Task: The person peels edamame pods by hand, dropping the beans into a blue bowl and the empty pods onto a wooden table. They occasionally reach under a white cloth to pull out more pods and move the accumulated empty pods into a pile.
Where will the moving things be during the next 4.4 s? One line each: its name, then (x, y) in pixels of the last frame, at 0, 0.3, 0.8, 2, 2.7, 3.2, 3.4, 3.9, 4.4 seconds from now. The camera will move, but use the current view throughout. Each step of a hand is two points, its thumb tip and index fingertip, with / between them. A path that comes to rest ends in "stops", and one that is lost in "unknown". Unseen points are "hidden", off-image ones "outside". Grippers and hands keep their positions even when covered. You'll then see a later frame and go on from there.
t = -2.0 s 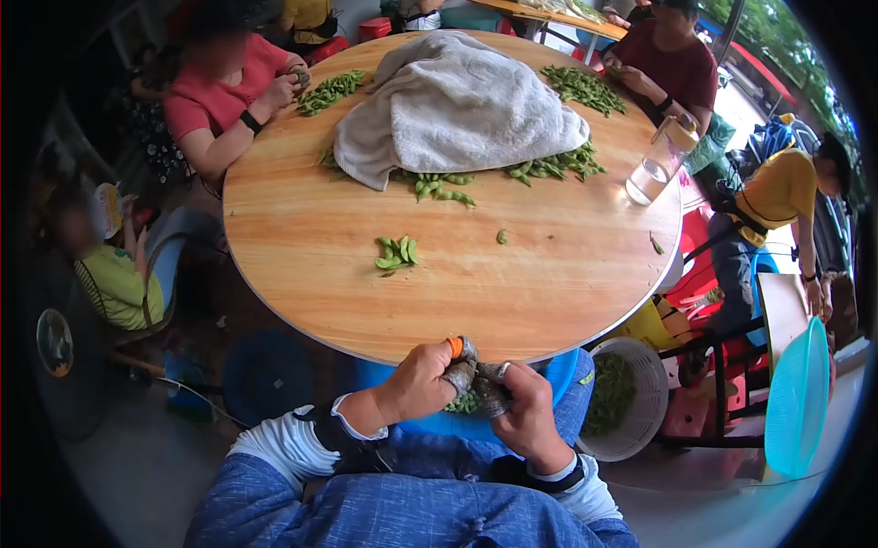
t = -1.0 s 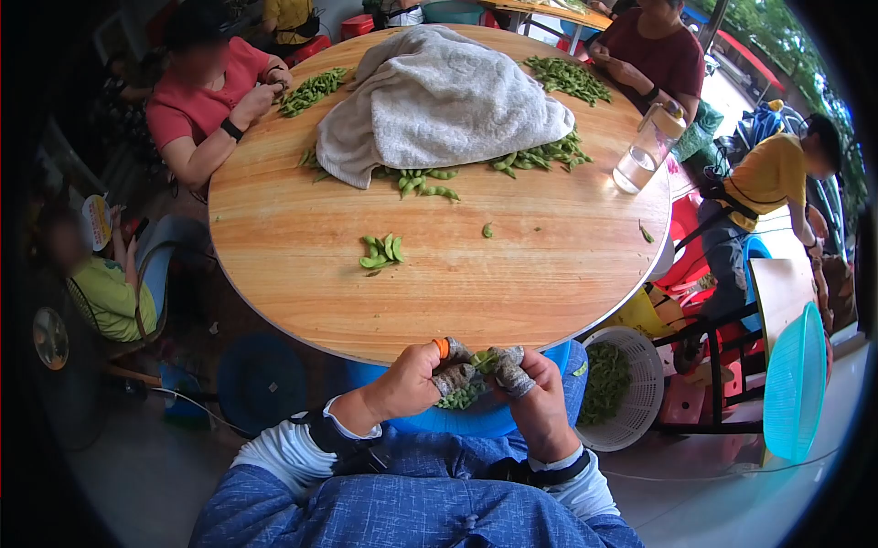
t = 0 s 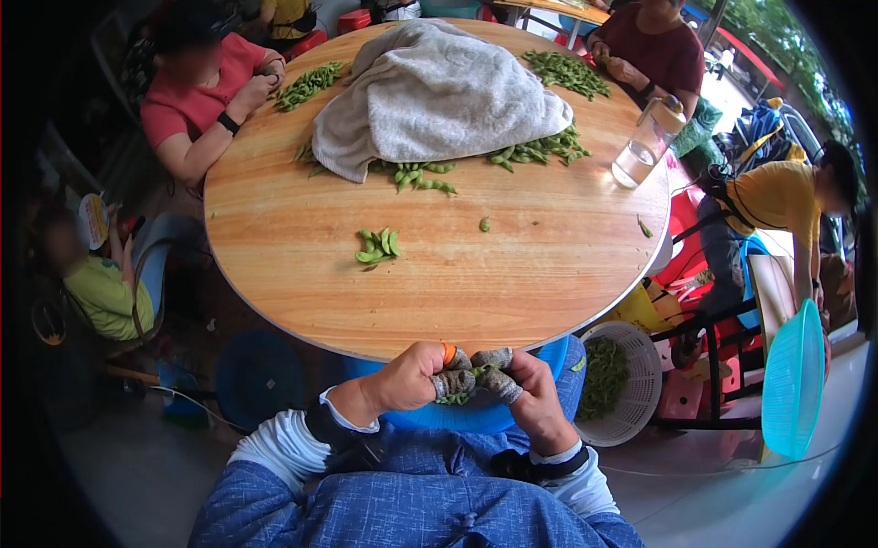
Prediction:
green edamame pod: (479, 371) (474, 362) (479, 360) (548, 353) hidden hidden hidden hidden hidden
green edamame pod: hidden hidden hidden hidden hidden hidden hidden (424, 254) (467, 349)
left hand: (472, 385)/(473, 385) (465, 375)/(469, 358) (467, 366)/(469, 356) (458, 400)/(473, 386) (334, 271)/(336, 257) (385, 255)/(398, 242) (382, 254)/(393, 242) (409, 258)/(415, 255) (454, 352)/(453, 350)
right hand: (487, 377)/(476, 363) (491, 360)/(478, 353) (487, 371)/(480, 353) (552, 360)/(551, 349) (335, 346)/(326, 334) (597, 292)/(594, 281) (571, 341)/(571, 323) (474, 335)/(467, 310) (491, 359)/(473, 347)

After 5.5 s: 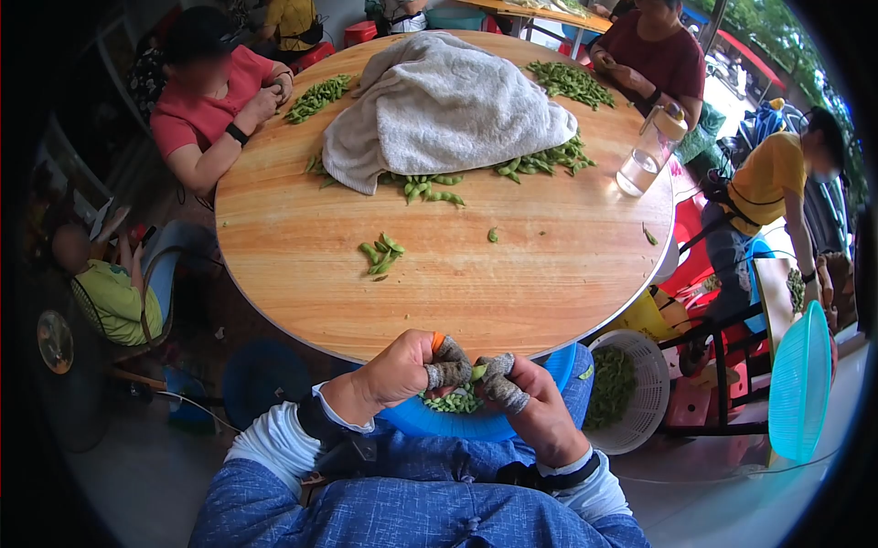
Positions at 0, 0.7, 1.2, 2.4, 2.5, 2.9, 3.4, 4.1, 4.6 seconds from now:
green edamame pod: (477, 371) (485, 373) (487, 368) (488, 367) (486, 367) (481, 370) (475, 367) (467, 373) (524, 363)
left hand: (467, 371)/(462, 378) (478, 372)/(467, 380) (474, 384)/(479, 359) (467, 390)/(476, 366) (464, 389)/(473, 365) (467, 387)/(477, 378) (466, 382)/(475, 377) (461, 371)/(467, 371) (460, 395)/(475, 383)
right hand: (494, 385)/(478, 372) (498, 385)/(485, 374) (501, 376)/(492, 364) (497, 373)/(489, 368) (492, 374)/(483, 368) (490, 386)/(479, 368) (482, 385)/(477, 371) (479, 393)/(480, 379) (525, 370)/(525, 361)

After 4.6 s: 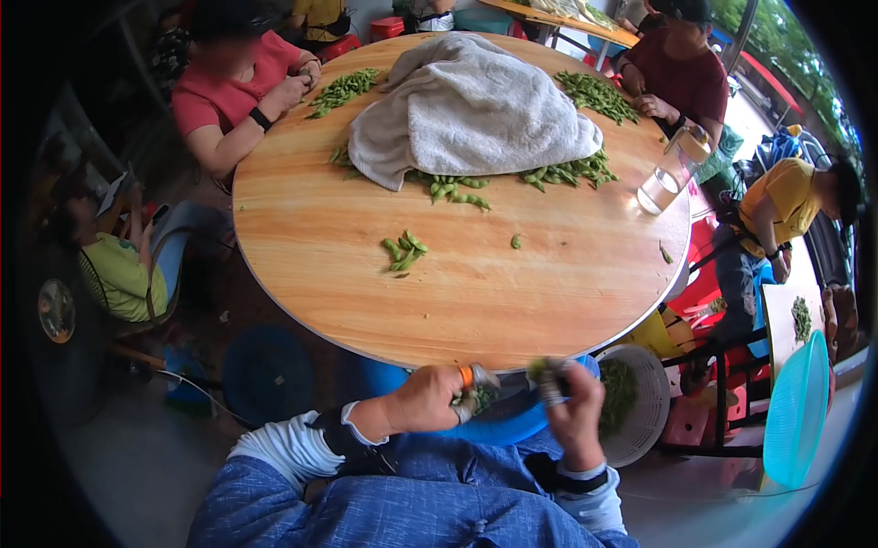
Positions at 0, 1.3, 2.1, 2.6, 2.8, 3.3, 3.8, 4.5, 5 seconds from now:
green edamame pod: hidden (458, 304) (493, 359) (492, 364) (494, 369) (491, 368) (485, 382) (492, 377) (481, 378)
curved green edamame pod: hidden (442, 293) (458, 321) stops
left hand: (476, 397)/(492, 387) (447, 304)/(446, 312) (484, 357)/(475, 364) (493, 381)/(488, 365) (481, 385)/(485, 364) (471, 353)/(490, 376) (481, 390)/(481, 387) (480, 396)/(488, 377) (472, 386)/(482, 377)
right hand: (541, 377)/(542, 368) (505, 362)/(499, 342) (513, 363)/(497, 356) (517, 363)/(506, 353) (514, 371)/(499, 361) (513, 379)/(497, 362) (496, 397)/(490, 385) (507, 381)/(496, 367) (492, 393)/(488, 377)

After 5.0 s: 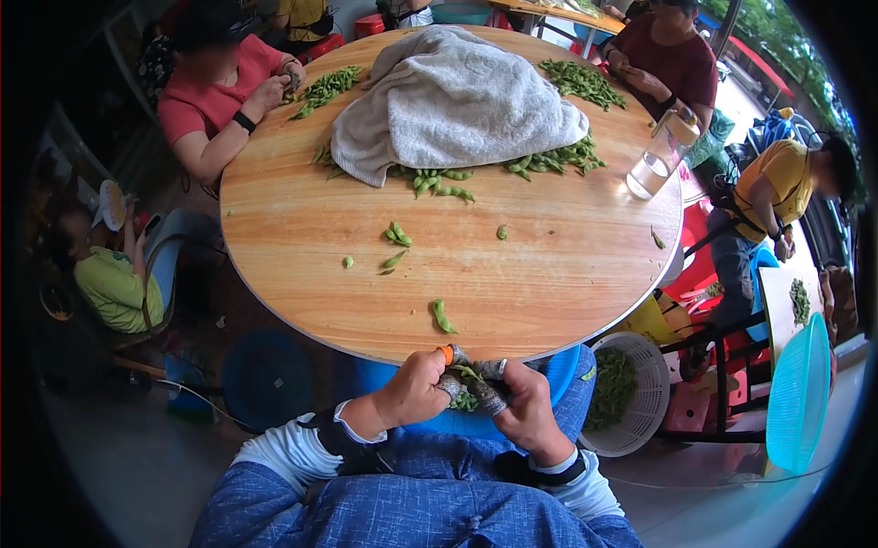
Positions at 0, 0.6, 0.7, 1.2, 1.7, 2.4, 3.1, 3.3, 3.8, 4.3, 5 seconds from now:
green edamame pod: (469, 373) (469, 376) (469, 376) (502, 382) hidden hidden hidden hidden hidden hidden hidden
curved green edamame pod: (442, 316) (442, 316) (442, 316) (442, 316) (456, 321) (493, 363) (500, 367) (499, 367) (491, 371) stops
left hand: (461, 381)/(470, 371) (467, 382)/(468, 386) (460, 381)/(462, 392) (467, 386)/(473, 379) (448, 322)/(445, 311) (480, 379)/(487, 367) (469, 381)/(474, 368) (464, 387)/(469, 372) (461, 399)/(458, 390) (480, 384)/(479, 371) (478, 386)/(481, 372)
right hand: (480, 388)/(476, 371) (480, 393)/(466, 384) (481, 391)/(467, 384) (524, 384)/(512, 380) (577, 372)/(570, 360) (518, 368)/(509, 347) (512, 370)/(497, 370) (511, 371)/(498, 371) (498, 374)/(487, 371) stops

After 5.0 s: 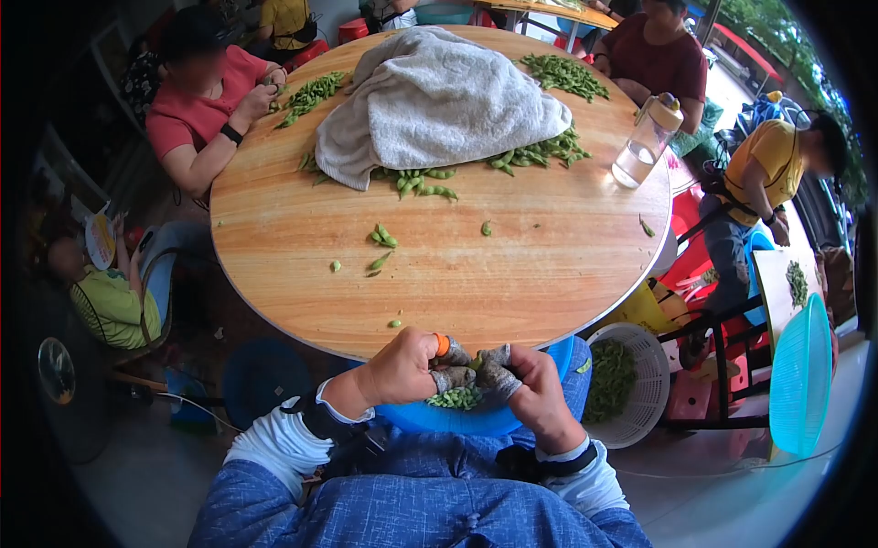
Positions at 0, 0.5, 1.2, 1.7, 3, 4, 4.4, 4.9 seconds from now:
curved green edamame pod: (475, 364) (472, 361) (468, 368) (466, 373) (634, 369) hidden hidden hidden
green edamame pod: hidden hidden hidden hidden hidden (441, 271) (432, 283) (453, 332)
small green edamame pod: hidden hidden hidden hidden hidden (458, 285) (500, 311) (500, 311)
left hand: (466, 382)/(468, 369) (459, 381)/(456, 363) (447, 383)/(440, 373) (460, 365)/(464, 374) (424, 358)/(434, 347) (441, 286)/(444, 271) (433, 298)/(435, 280) (451, 313)/(460, 356)
right hand: (486, 371)/(477, 366) (482, 369)/(475, 369) (478, 380)/(475, 367) (485, 377)/(472, 373) (648, 352)/(646, 344) (459, 322)/(465, 283) (497, 309)/(500, 293) (486, 332)/(476, 308)

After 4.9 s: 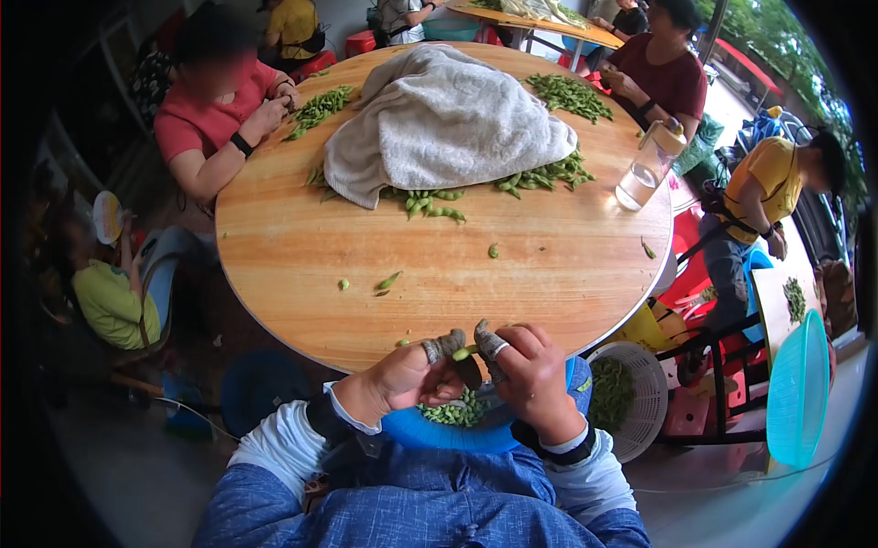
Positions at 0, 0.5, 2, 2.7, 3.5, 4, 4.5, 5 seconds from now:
green edamame pod: (462, 353) (483, 373) (473, 372) (463, 384) (635, 393) (622, 410) hidden hidden
slender green edamame pod: (387, 282) (387, 282) (387, 282) (387, 282) (387, 282) (387, 282) (389, 280) (453, 339)
left hand: (461, 335)/(469, 376) (462, 395)/(465, 377) (459, 358)/(469, 367) (454, 398)/(469, 390) (376, 348)/(378, 341) (371, 339)/(361, 336) (391, 303)/(390, 280) (448, 345)/(450, 342)
right hand: (494, 354)/(485, 331) (503, 383)/(487, 373) (491, 387)/(478, 370) (477, 402)/(472, 390) (643, 392)/(636, 393) (628, 411)/(622, 412) (615, 407)/(617, 404) (520, 380)/(511, 362)

